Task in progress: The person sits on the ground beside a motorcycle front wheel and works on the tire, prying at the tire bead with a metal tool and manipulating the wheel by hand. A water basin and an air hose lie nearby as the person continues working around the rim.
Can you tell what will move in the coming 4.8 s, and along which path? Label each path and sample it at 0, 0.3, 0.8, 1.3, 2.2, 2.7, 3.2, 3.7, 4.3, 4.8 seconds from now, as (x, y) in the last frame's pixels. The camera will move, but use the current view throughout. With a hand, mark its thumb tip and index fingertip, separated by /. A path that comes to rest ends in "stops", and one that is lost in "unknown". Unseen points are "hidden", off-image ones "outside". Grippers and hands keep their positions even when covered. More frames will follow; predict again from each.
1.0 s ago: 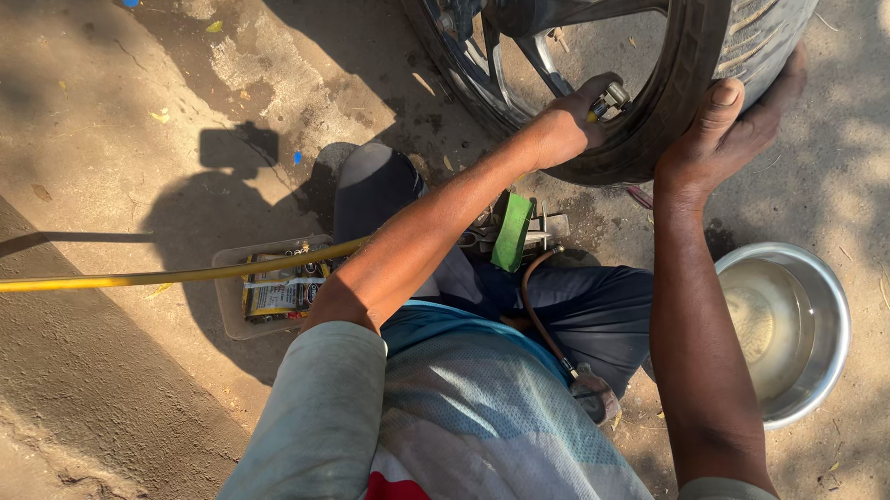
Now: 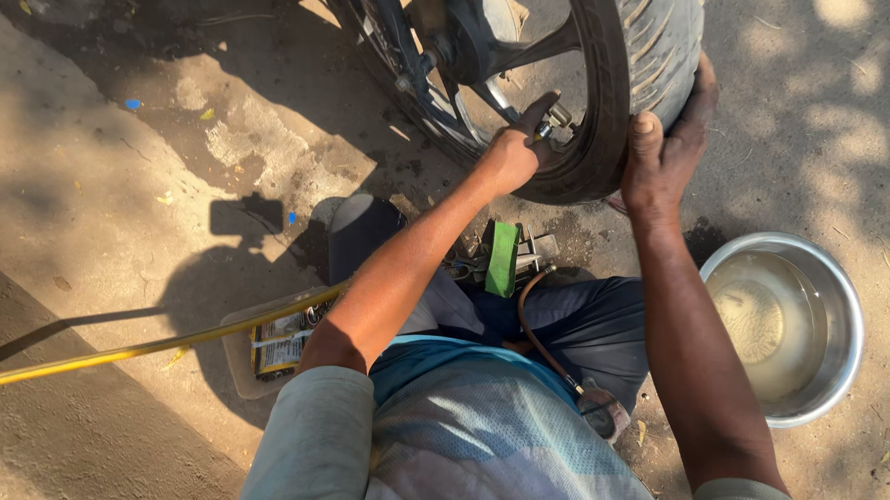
yellow air hose with metal chuck: (188, 339) (213, 320) (316, 279) stops
black motorcycle wheel with tire: (528, 69) (559, 139) (559, 139) (580, 89) (598, 108) (607, 118) (607, 111) (604, 112) (607, 113) (598, 110)
left hand: (542, 149)/(544, 99) (474, 243)/(493, 208) (453, 215)/(453, 213) (459, 188)/(455, 187) (536, 194)/(530, 203) (608, 121)/(618, 138) (613, 131)/(618, 126) (614, 130)/(619, 137) (612, 134)/(617, 134) (612, 138)/(618, 123)
right hand: (650, 133)/(697, 68) (725, 254)/(752, 260) (730, 259)/(735, 268) (668, 35)/(599, 59) unknown

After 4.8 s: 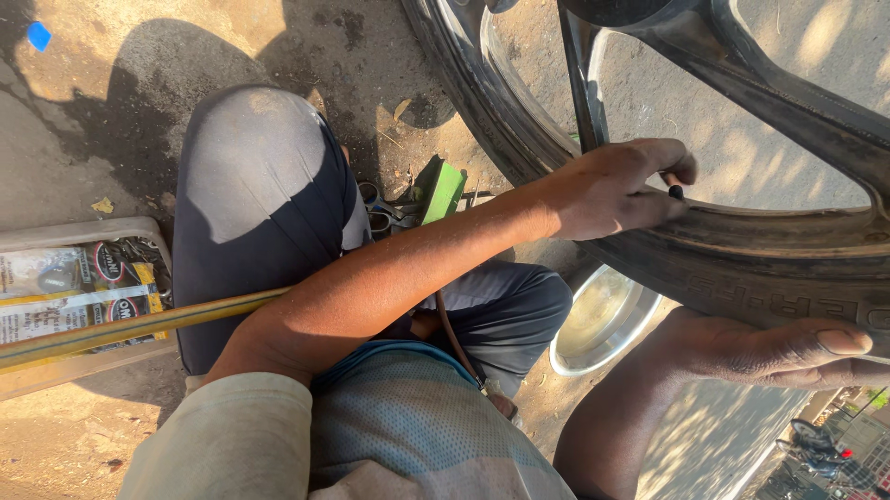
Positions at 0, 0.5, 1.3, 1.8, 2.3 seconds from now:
black motorcycle wheel with tire: (674, 139) (658, 136) (562, 78) (512, 124) (512, 124)
left hand: (678, 206)/(691, 182) (681, 197)/(673, 182) (616, 118)/(610, 120) (450, 216)/(436, 189) (421, 234)/(411, 189)
right hand: (708, 267)/(840, 341) (805, 309)/(836, 284) unknown

